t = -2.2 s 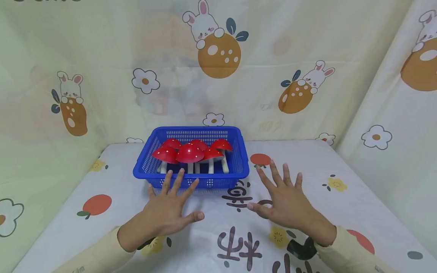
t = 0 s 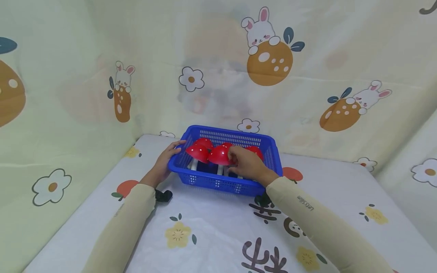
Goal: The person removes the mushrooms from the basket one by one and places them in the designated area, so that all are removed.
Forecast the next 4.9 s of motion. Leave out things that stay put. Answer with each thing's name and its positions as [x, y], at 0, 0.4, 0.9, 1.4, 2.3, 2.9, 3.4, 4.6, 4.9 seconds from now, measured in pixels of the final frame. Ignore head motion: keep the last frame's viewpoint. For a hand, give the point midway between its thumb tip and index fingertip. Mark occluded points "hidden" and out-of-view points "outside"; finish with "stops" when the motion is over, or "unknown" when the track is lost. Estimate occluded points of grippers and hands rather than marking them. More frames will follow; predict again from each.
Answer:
red-capped toy mushroom: [221, 158] [223, 155] [225, 154] [243, 149] [288, 146] [286, 155] stops
right hand: [237, 163] [237, 157] [241, 153] [260, 143] [304, 143] [299, 155] [301, 157] [255, 159] [252, 161]

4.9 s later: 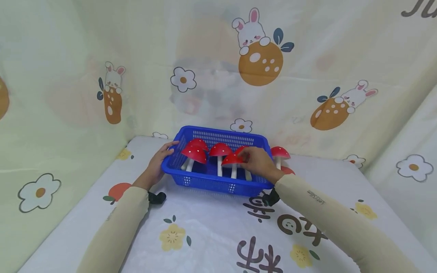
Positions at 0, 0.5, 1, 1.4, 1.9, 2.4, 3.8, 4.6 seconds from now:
red-capped toy mushroom: [234, 162] [234, 162] [235, 156] [257, 140] [295, 139] [308, 151] [308, 164] [308, 164]
right hand: [245, 160] [245, 159] [251, 150] [276, 138] [310, 137] [322, 149] [321, 165] [274, 151]

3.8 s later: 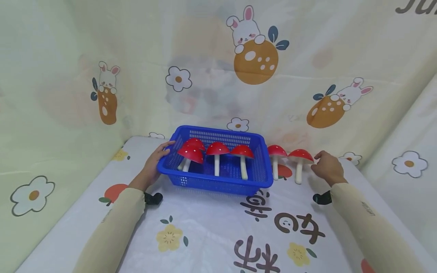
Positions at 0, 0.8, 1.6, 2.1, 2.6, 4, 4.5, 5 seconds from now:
red-capped toy mushroom: [242, 155] [242, 155] [241, 155] [242, 155] [241, 160] [268, 130] [324, 143] [332, 165]
right hand: [317, 163] [270, 150] [255, 153] [257, 150] [253, 150] [287, 130] [339, 143] [345, 165]

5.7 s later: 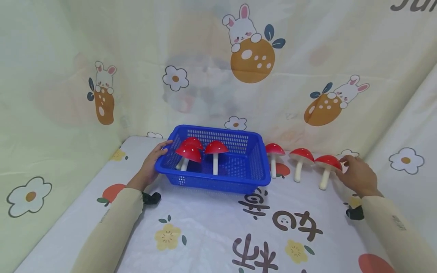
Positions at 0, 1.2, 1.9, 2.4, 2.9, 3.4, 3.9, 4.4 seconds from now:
red-capped toy mushroom: [188, 155] [188, 155] [187, 154] [186, 154] [188, 152] [196, 143] [232, 138] [273, 149]
right hand: [338, 168] [207, 152] [206, 155] [201, 152] [204, 149] [217, 141] [253, 135] [294, 148]

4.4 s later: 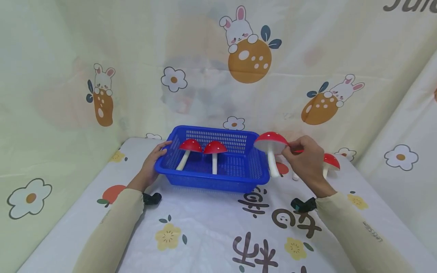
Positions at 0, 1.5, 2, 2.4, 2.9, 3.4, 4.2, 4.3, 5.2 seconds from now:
red-capped toy mushroom: [271, 147] [276, 188] [268, 186] stops
red-capped toy mushroom: [215, 152] [215, 152] [215, 152] [215, 152] [215, 152] [211, 150] [211, 148] [211, 148] [252, 126]
right hand: [292, 146] [292, 187] [258, 156] [231, 142] [227, 137] [225, 150] [227, 145] [228, 145] [274, 125]

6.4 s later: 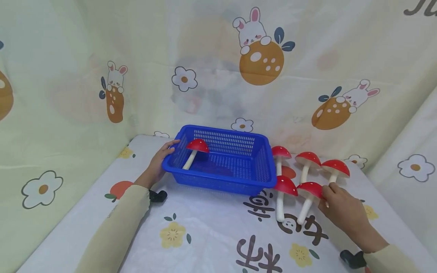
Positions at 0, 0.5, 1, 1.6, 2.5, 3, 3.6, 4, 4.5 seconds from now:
red-capped toy mushroom: [196, 149] [196, 149] [196, 149] [196, 149] [197, 148] [197, 148] [200, 139] [224, 132] [269, 140]
right hand: [324, 200] [320, 202] [257, 135] [212, 136] [209, 144] [212, 144] [218, 137] [243, 130] [292, 142]

